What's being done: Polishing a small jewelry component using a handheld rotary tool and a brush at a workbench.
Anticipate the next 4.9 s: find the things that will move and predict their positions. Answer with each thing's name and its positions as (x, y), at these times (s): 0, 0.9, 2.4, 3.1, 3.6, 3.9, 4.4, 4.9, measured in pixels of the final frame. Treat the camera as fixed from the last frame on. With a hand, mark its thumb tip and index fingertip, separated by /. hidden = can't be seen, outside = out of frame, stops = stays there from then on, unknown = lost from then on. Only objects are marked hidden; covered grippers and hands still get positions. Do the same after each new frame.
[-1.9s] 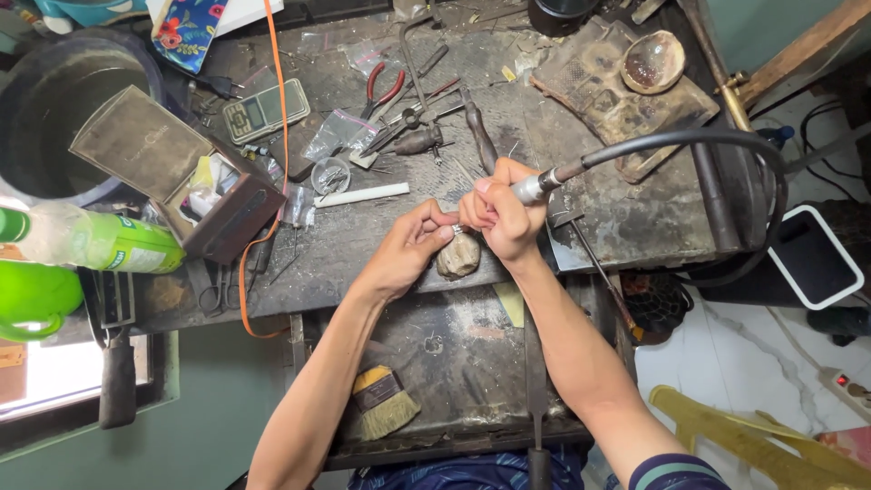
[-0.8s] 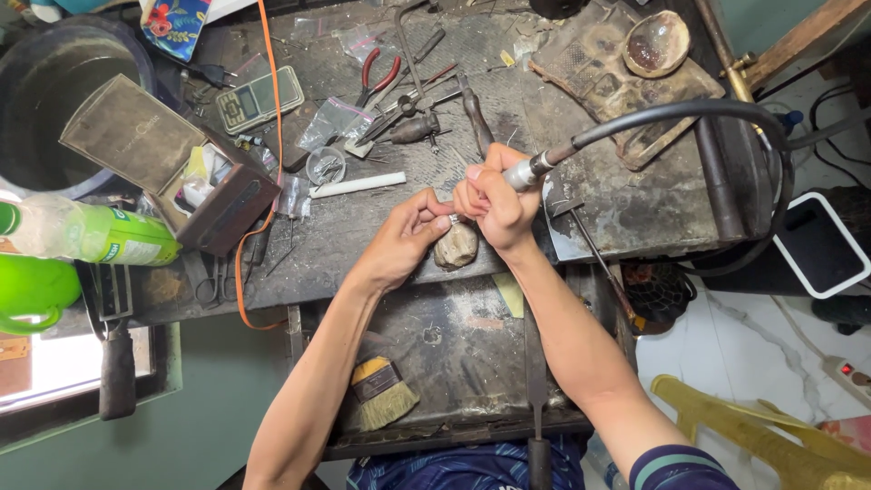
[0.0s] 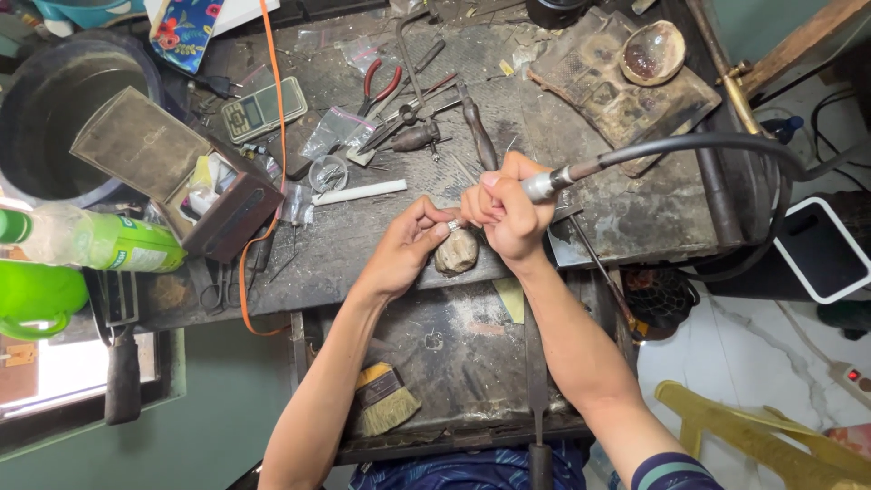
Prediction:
flex-shaft rotary tool handpiece: (540, 186) (530, 186) (523, 181) (530, 187) (519, 185) (518, 183) (521, 182) (530, 187)
right hand: (483, 176)/(503, 203) (477, 179)/(497, 203) (468, 177)/(489, 203) (478, 179)/(498, 205) (467, 179)/(489, 205) (465, 177)/(488, 203) (465, 178)/(488, 204) (476, 181)/(498, 205)

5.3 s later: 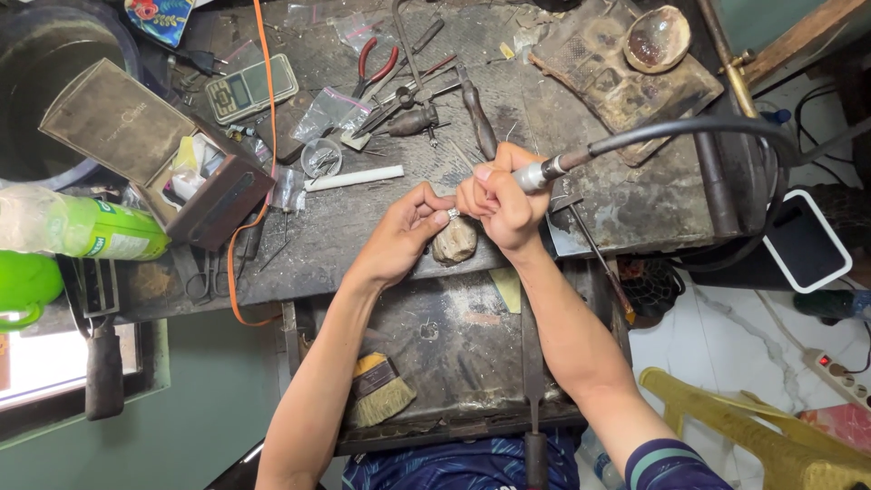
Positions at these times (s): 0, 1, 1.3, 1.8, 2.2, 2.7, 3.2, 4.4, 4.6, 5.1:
flex-shaft rotary tool handpiece: (532, 176) (525, 177) (527, 179) (538, 179) (526, 181) (525, 179) (559, 172) (567, 160) (581, 155) (588, 153)
small silver ring: (453, 212) (449, 215) (451, 215) (452, 214) (450, 214) (450, 215) (454, 214) (419, 222) stops
left hand: (443, 215)/(443, 211) (444, 217)/(443, 213) (445, 216)/(445, 212) (444, 217)/(446, 210) (446, 217)/(446, 212) (445, 215)/(445, 210) (448, 217)/(449, 211) (461, 224)/(455, 225) (446, 235)/(444, 243) (452, 327)/(458, 315)
right hand: (476, 171)/(498, 197) (469, 178)/(494, 199) (473, 177)/(497, 200) (482, 174)/(504, 198) (469, 177)/(495, 203) (469, 178)/(494, 201) (498, 169)/(519, 192) (516, 166)/(530, 183) (531, 158)/(544, 176) (538, 152)/(550, 174)

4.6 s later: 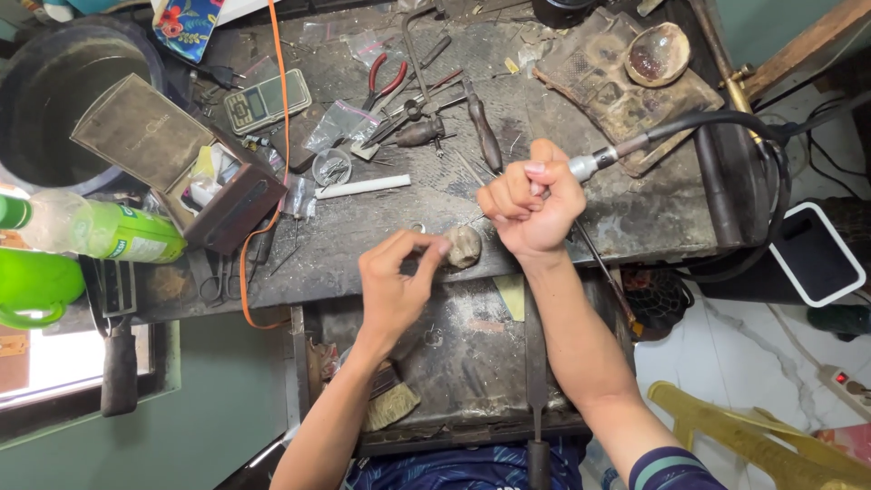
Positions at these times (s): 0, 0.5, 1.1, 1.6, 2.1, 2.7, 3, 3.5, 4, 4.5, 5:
white wax stick: (363, 185) (363, 185) (363, 185) (363, 185) (363, 185) (363, 185) (363, 185) (363, 185) (363, 185) (366, 184) (402, 229)
left hand: (448, 243)/(446, 251) (454, 333)/(461, 322) (437, 282)/(444, 268) (428, 257)/(430, 227) (434, 269)/(430, 238) (456, 333)/(443, 283) (467, 342)/(466, 302) (437, 323)/(445, 330) (447, 290)/(443, 290) (395, 185)/(395, 175) (445, 223)/(443, 208)

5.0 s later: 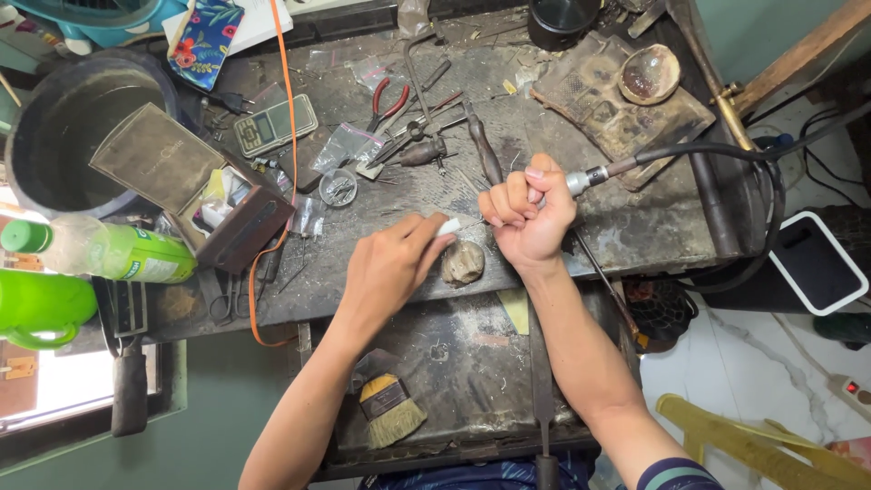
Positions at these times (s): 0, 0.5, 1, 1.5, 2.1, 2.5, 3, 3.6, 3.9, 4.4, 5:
flex-shaft rotary tool handpiece: (577, 181) (576, 183) (579, 183) (576, 182) (548, 187) (547, 193) (540, 195) stops
small silver ring: (412, 235) (412, 235) (412, 235) (433, 236) (458, 238) stops
white wax stick: (408, 245) (409, 249) (361, 235) (338, 231) stops
left hand: (450, 239)/(448, 224) (450, 241)/(450, 227) (401, 226)/(395, 215) (436, 244)/(441, 222) (449, 245)/(450, 237) stops
right hand: (529, 174)/(542, 196) (528, 175)/(540, 197) (530, 173)/(544, 196) (527, 176)/(541, 197) (497, 186)/(515, 204) (495, 189)/(515, 211) (488, 193)/(508, 215) (489, 193)/(510, 215) (489, 192)/(507, 214) (484, 195)/(504, 214) (482, 194)/(504, 213)

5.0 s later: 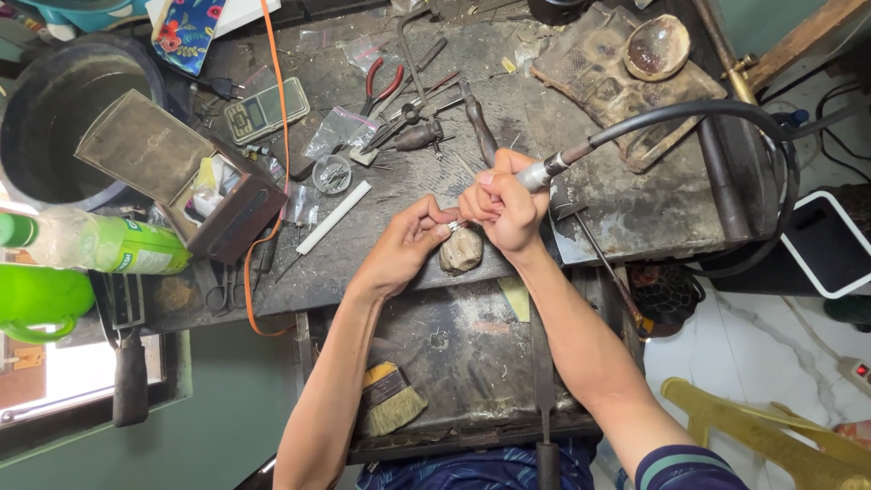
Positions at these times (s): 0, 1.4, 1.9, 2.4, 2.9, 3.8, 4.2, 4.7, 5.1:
flex-shaft rotary tool handpiece: (535, 174) (535, 175) (569, 175) (566, 176) (543, 182) (534, 182) (535, 178) stops
right hand: (479, 177)/(502, 196) (480, 178)/(501, 196) (510, 168)/(530, 194) (546, 145)/(528, 175) (491, 167)/(509, 198) (481, 175)/(505, 203) stops

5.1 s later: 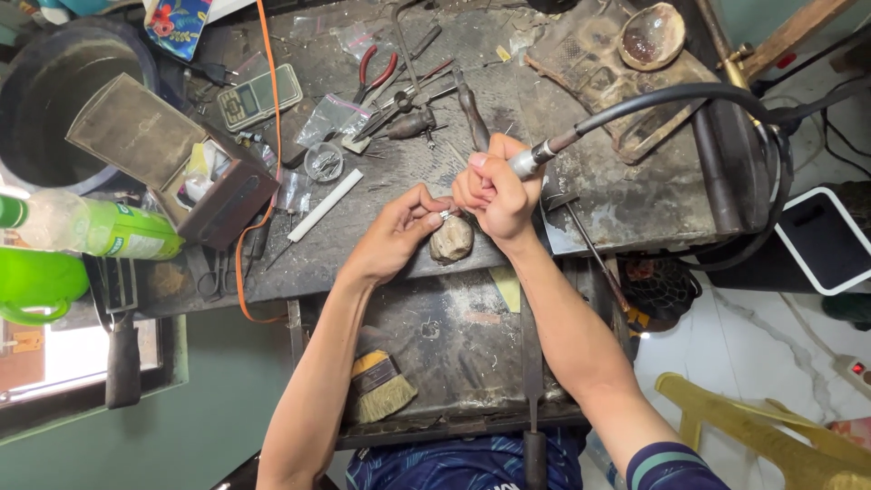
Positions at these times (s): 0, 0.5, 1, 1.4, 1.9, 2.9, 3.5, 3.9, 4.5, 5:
flex-shaft rotary tool handpiece: (525, 162) (558, 159) (563, 158) (566, 159) (557, 159) (556, 159) (560, 158) (562, 158) (549, 155) (533, 161)
small silver ring: (445, 214) (444, 214) (418, 234) (414, 233) (414, 233) (414, 233) (414, 233) (414, 233) (436, 219) (443, 216)
white wax stick: (325, 206) (325, 206) (325, 206) (323, 203) (331, 209) (327, 219) (306, 213) stops
left hand: (443, 216)/(441, 212) (439, 220)/(442, 204) (414, 238)/(426, 221) (356, 204)/(356, 185) (347, 202)/(346, 193) (351, 201)/(345, 194) (422, 285)/(396, 235) (403, 296)/(401, 279) (434, 226)/(432, 194) (436, 218)/(442, 206)
right hand: (471, 157)/(492, 182) (505, 148)/(520, 174) (513, 146)/(527, 171) (517, 147)/(532, 170) (510, 149)/(524, 174) (511, 147)/(522, 177) (511, 149)/(524, 174) (511, 147)/(524, 174) (504, 147)/(518, 175) (481, 154)/(499, 178)

